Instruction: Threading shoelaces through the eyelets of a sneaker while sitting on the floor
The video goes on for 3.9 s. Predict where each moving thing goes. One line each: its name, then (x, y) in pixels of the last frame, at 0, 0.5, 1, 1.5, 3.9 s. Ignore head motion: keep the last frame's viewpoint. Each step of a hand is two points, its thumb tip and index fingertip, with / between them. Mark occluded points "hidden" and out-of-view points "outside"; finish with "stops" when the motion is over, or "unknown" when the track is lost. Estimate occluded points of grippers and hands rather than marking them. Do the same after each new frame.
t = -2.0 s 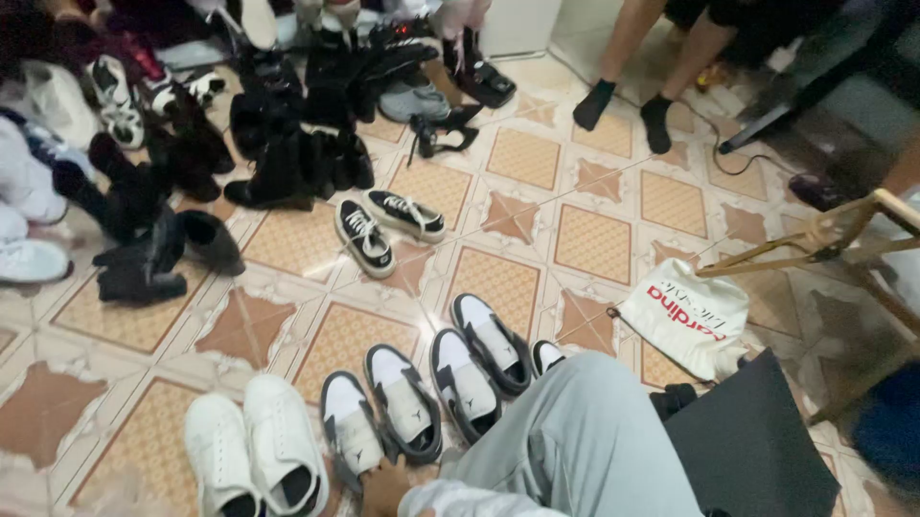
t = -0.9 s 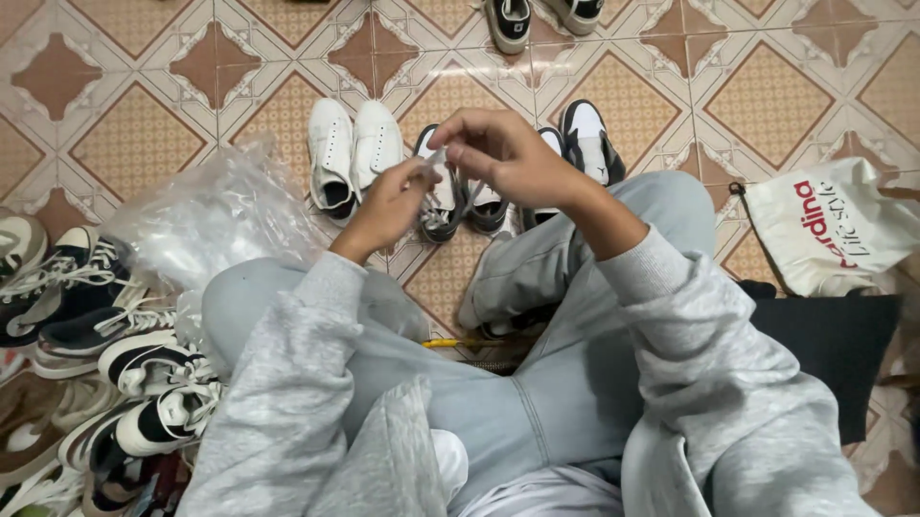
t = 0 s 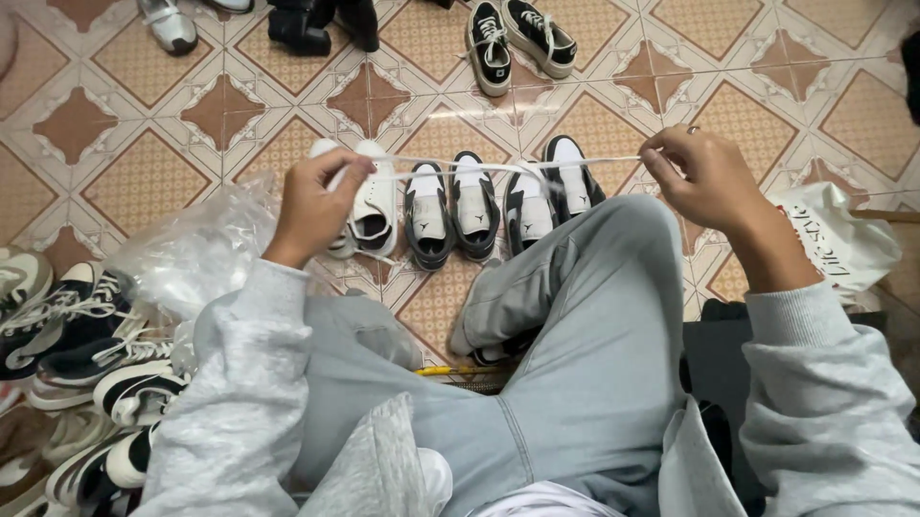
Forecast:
white shoelace: (496, 165) (391, 190) (465, 210) (494, 260) (474, 240)
left hand: (362, 167)/(370, 171) (202, 124)/(227, 145) (459, 203)/(465, 217) (398, 211)/(391, 211) (130, 350)/(126, 304)

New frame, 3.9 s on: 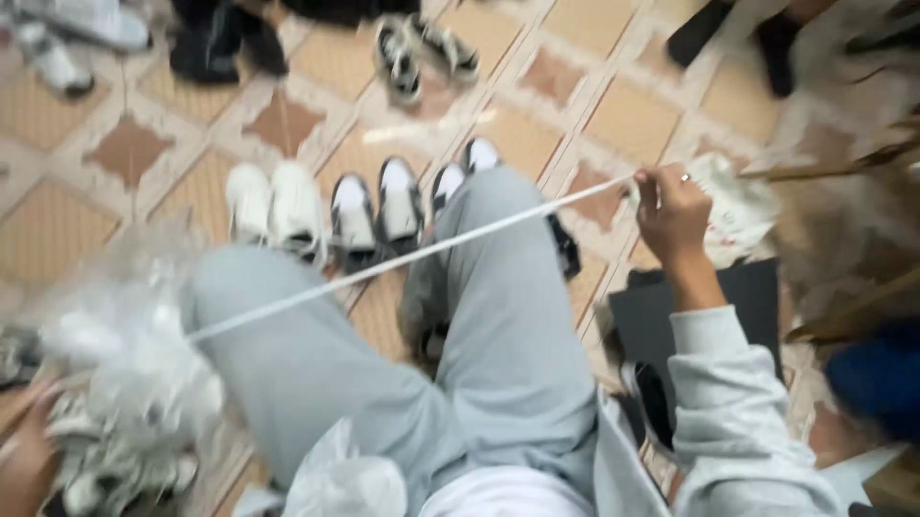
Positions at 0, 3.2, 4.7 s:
white shoelace: (410, 258) (422, 333) (362, 243)
left hand: (68, 438)/(53, 388) (109, 226)/(114, 212) (359, 238)/(353, 230)
right hand: (642, 171)/(644, 175) (649, 133)/(680, 132) (360, 236)/(361, 229)

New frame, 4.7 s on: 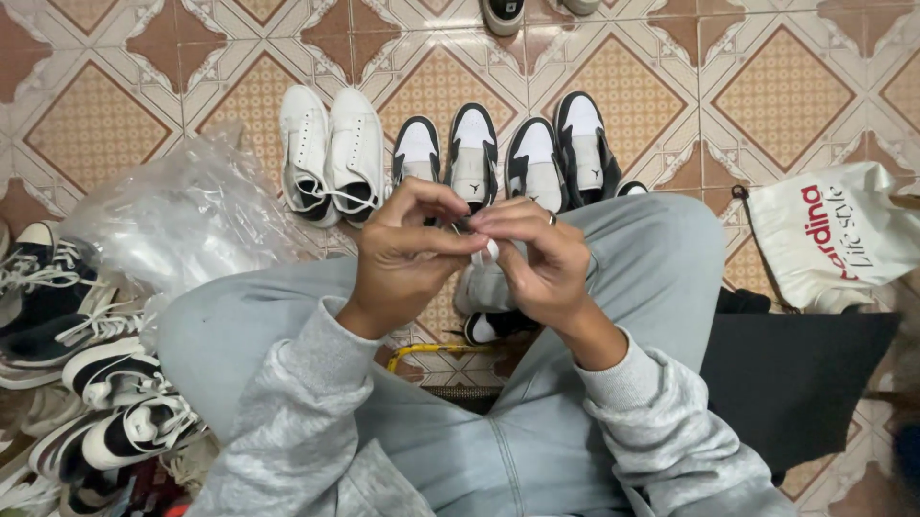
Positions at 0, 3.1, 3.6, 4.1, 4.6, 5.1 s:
white shoelace: (486, 248) outside outside (568, 322) (566, 448) (569, 478)
black and white low-top sneaker: (471, 158) hidden hidden (441, 212) (552, 309) (552, 309)
right hand: (482, 237)/(483, 226) outside outside (570, 319)/(568, 315) (570, 425)/(570, 432) (571, 434)/(570, 457)

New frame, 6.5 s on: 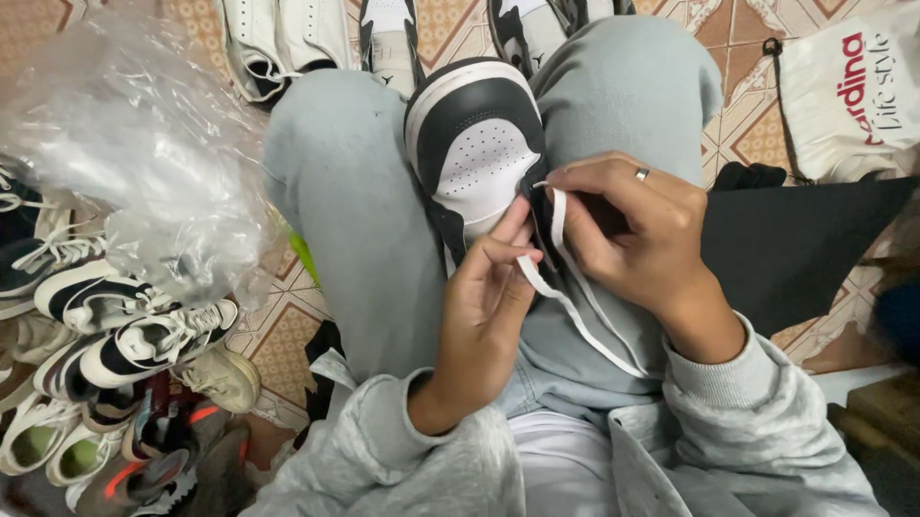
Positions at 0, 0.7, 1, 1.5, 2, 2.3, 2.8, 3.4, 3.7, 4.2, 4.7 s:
white shoelace: (582, 319) (577, 324) (570, 318) (583, 316) (577, 311) (575, 312) (570, 325) (539, 311) (451, 242) (469, 254) (486, 267)
black and white low-top sneaker: (482, 172) (476, 178) (478, 174) (482, 164) (479, 149) (477, 147) (474, 176) (478, 201) (477, 188) stops
left hand: (531, 268)/(541, 264) (542, 277)/(540, 267) (500, 238)/(502, 223) (501, 210)/(514, 198) (502, 194)/(504, 191) (494, 208)/(498, 204) (492, 237)/(495, 223) (436, 228)/(420, 215) (435, 219)/(424, 213) (438, 216)/(430, 213) (433, 228)/(434, 223)
right hand: (559, 188)/(557, 188) (552, 194)/(538, 184) (552, 192)/(533, 182) (547, 207)/(532, 182) (540, 218)/(528, 174) (538, 218)/(530, 180) (544, 227)/(524, 196) (516, 234)/(502, 213) (473, 263)/(464, 240) (493, 254)/(476, 237) (467, 226)/(472, 221)

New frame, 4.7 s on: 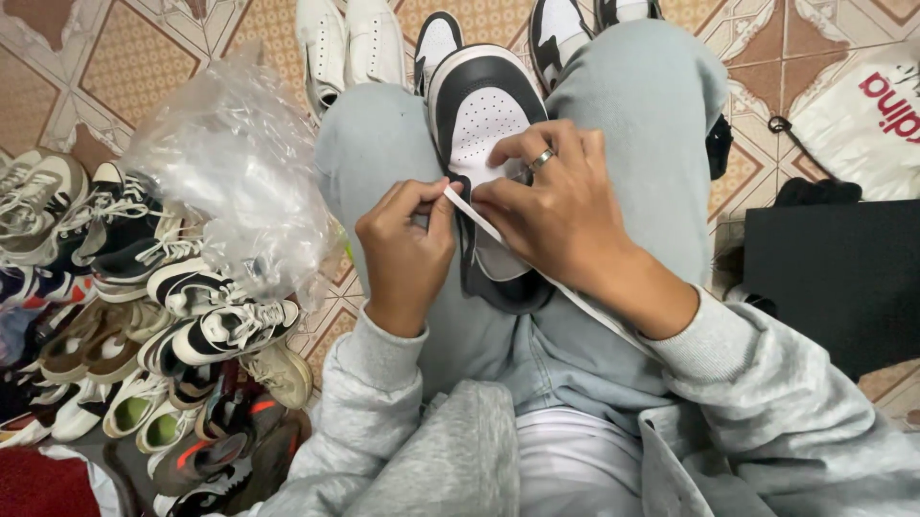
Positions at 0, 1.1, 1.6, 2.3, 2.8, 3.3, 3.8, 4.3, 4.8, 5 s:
white shoelace: (496, 234) (475, 211) (492, 220) (553, 283) (572, 290) (609, 293) (564, 261) (531, 238) (549, 237) (559, 219)
black and white low-top sneaker: (489, 158) (489, 147) (495, 160) (486, 153) (495, 131) (485, 161) (496, 175) (498, 163) (499, 165) (508, 144)
left hand: (450, 198)/(449, 192) (481, 239)/(459, 175) (479, 232)/(463, 178) (502, 196)/(494, 180) (525, 173)/(517, 169) (519, 237)/(503, 239) (503, 252)/(505, 240) (506, 102)/(458, 35) (562, 188)/(500, 112) (576, 164)/(476, 73)
right hand: (480, 197)/(483, 191) (480, 189)/(483, 187) (506, 219)/(518, 221) (557, 230)/(582, 211) (560, 229)/(568, 230) (596, 205)/(580, 233) (583, 272)/(550, 253) (538, 264)/(519, 229) (533, 255)/(515, 244) (528, 258)/(521, 264)

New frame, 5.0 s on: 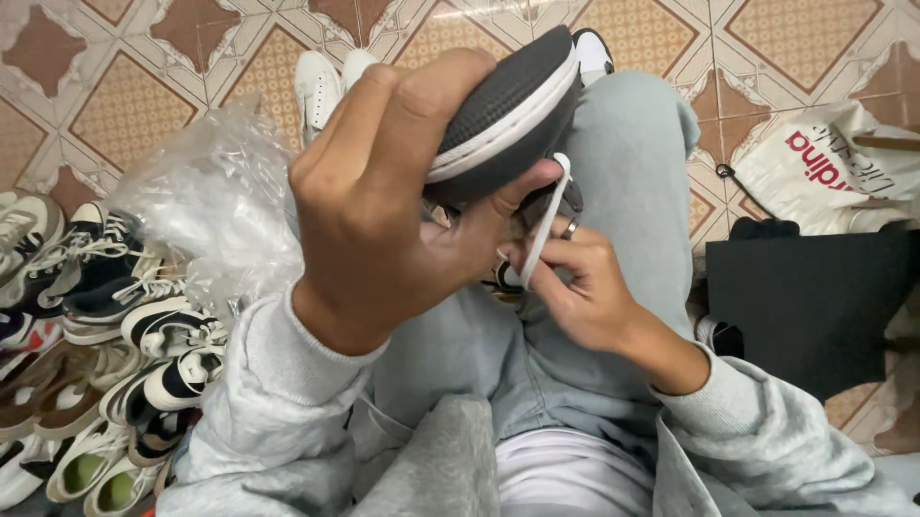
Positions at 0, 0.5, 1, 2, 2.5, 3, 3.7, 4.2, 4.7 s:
white shoelace: (543, 230) (509, 212) (490, 184) (480, 155) (467, 179) (470, 170) (467, 201) (476, 206) (481, 225)
black and white low-top sneaker: (506, 136) (497, 91) (447, 63) (420, 60) (422, 77) (416, 76) (432, 85) (459, 94) (487, 102)
left hand: (559, 149)/(488, 65) (548, 111)/outside (495, 73)/outside (459, 57)/outside (461, 78)/outside (467, 71)/outside (472, 98)/outside (506, 107)/outside (521, 111)/(486, 12)
right hand: (517, 266)/(511, 272) (477, 215)/(491, 187) (468, 213)/(453, 200) (454, 189)/(452, 162) (476, 179)/(443, 166) (469, 185)/(446, 176) (444, 217)/(423, 195) (445, 217)/(440, 229) (445, 235)/(447, 240)

